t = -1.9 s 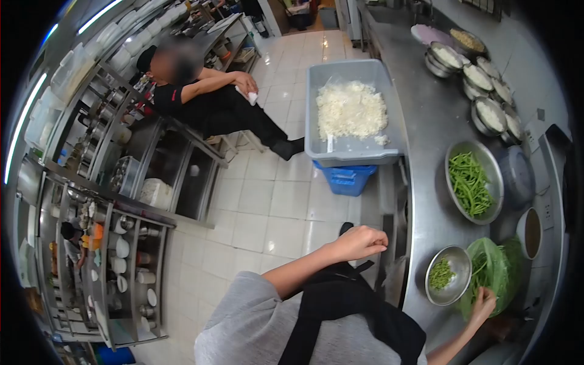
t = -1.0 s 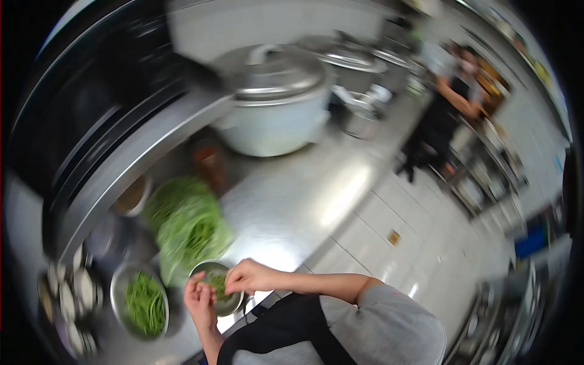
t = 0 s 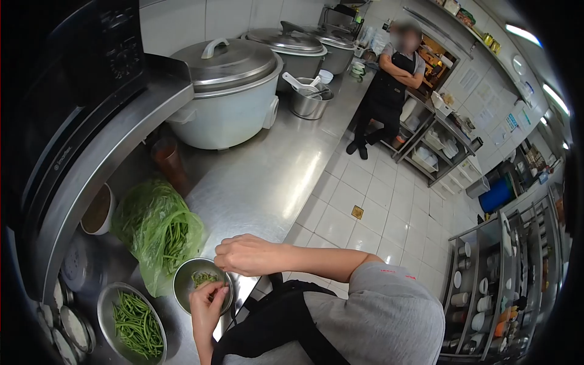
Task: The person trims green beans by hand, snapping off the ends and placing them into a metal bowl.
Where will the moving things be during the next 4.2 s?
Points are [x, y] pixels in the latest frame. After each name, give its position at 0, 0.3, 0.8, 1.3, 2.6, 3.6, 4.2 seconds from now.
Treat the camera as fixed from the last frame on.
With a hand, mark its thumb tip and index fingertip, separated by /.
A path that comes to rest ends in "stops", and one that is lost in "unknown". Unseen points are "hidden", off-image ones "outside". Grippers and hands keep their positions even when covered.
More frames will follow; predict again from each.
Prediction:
green bean: [217, 285] [197, 314] [155, 319] [187, 305] hidden hidden hidden
left hand: [225, 288]/[223, 282] [191, 305]/[191, 307] [141, 330]/[140, 321] [167, 307]/[173, 302] [127, 321]/[120, 313] [132, 312]/[124, 303] [134, 311]/[128, 303]
right hand: [228, 268]/[229, 263] [189, 306]/[189, 299] [185, 299]/[178, 296] [208, 293]/[206, 289] [197, 286]/[197, 279] [250, 178]/[247, 179] [241, 204]/[238, 204]

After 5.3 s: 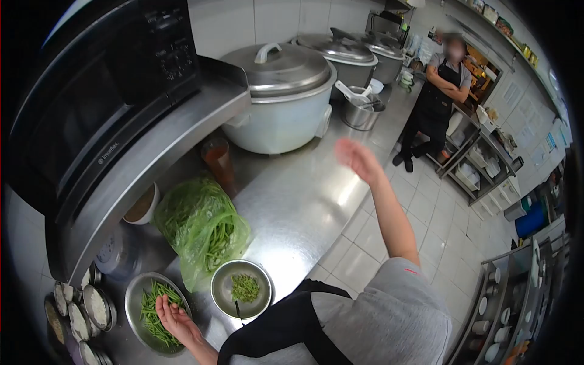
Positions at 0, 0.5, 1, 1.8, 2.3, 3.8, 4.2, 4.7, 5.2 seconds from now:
left hand: [163, 302]/[157, 295] [169, 301]/[162, 292] [189, 296]/[186, 289] [203, 331]/[199, 325] [220, 273]/[216, 265] [203, 310]/[206, 307] [175, 317]/[164, 312] [183, 318]/[171, 311] [237, 298]/[232, 290]
right hand: [351, 142]/[341, 140] [366, 171]/[358, 172] [317, 177]/[315, 185] [214, 248]/[214, 243] [228, 244]/[224, 238] [231, 301]/[232, 298] [241, 292]/[248, 287] [210, 235]/[207, 235] [239, 286]/[237, 284]

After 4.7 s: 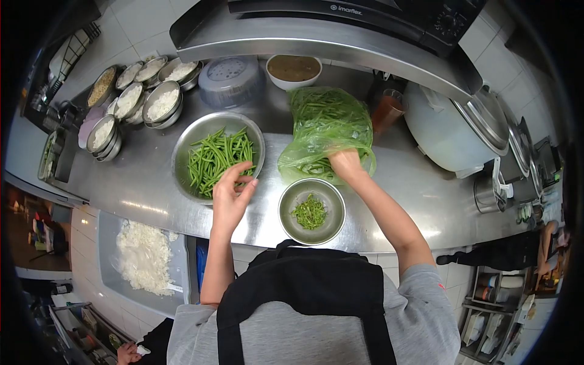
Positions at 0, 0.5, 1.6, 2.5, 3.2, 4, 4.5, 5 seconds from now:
green bean: hidden [329, 209] [301, 199] hidden hidden hidden hidden hidden
green bean: hidden hidden hidden hidden hidden [311, 207] [340, 213] [360, 250]
left hand: [255, 180]/[250, 163] [324, 213]/[327, 204] [296, 192]/[305, 193] [244, 178]/[240, 161] [153, 308]/[151, 303] [85, 185]/[84, 172] [332, 205]/[338, 203] [369, 240]/[367, 245]
right hand: [334, 148]/[331, 146] [338, 207]/[340, 204] [315, 218]/[320, 217] [336, 157]/[336, 155] [312, 184]/[317, 179] [325, 189]/[325, 187] [354, 234]/[361, 235] [383, 247]/[390, 246]

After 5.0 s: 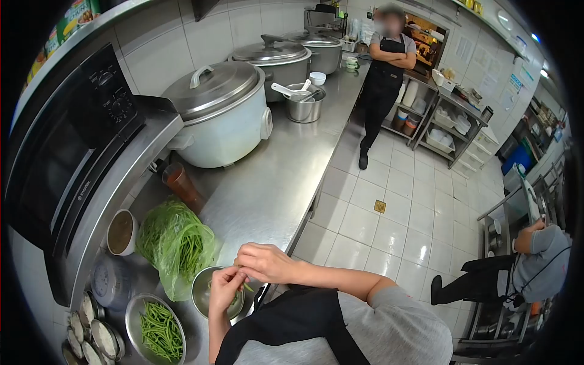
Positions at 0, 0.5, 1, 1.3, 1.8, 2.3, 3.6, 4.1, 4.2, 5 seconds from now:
green bean: [243, 284] [212, 284] [210, 302] [205, 316] [188, 309] [202, 320] hidden hidden hidden hidden
left hand: [244, 269]/[249, 271] [221, 289]/[225, 290] [208, 300]/[213, 302] [191, 307]/[195, 305] [174, 311]/[176, 308] [191, 325]/[194, 320] unknown
right hand: [243, 268]/[245, 262] [224, 285]/[222, 279] [212, 287]/[212, 280] [177, 267]/[181, 269] [198, 296]/[194, 296] [205, 313]/[204, 312] unknown

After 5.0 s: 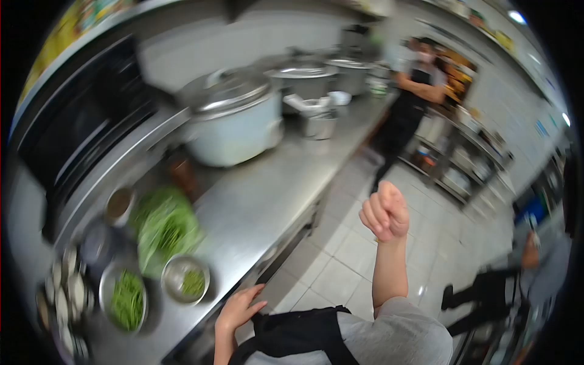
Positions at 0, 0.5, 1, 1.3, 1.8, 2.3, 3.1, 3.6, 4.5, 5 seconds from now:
left hand: [265, 301]/[260, 285] [129, 332]/[119, 317] [109, 312]/[82, 311] outside/[106, 355] [355, 361]/[357, 364] [376, 303]/[376, 300] [377, 308]/[379, 310] [373, 304]/[375, 305] [378, 274]/[376, 273] [440, 357]/[434, 360]
right hand: [399, 199]/[390, 205] [152, 243]/[148, 242] [133, 268]/[131, 270] [157, 334]/[165, 330] outside outside outside outside outside outside

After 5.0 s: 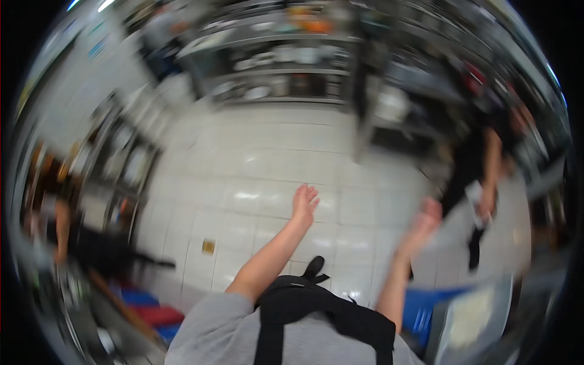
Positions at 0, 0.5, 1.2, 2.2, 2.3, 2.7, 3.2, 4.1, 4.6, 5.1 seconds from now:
left hand: [313, 184]/[317, 184] [425, 354]/outside outside outside outside outside outside outside outside outside
right hand: [426, 215]/[431, 202] outside outside outside outside outside outside outside outside outside

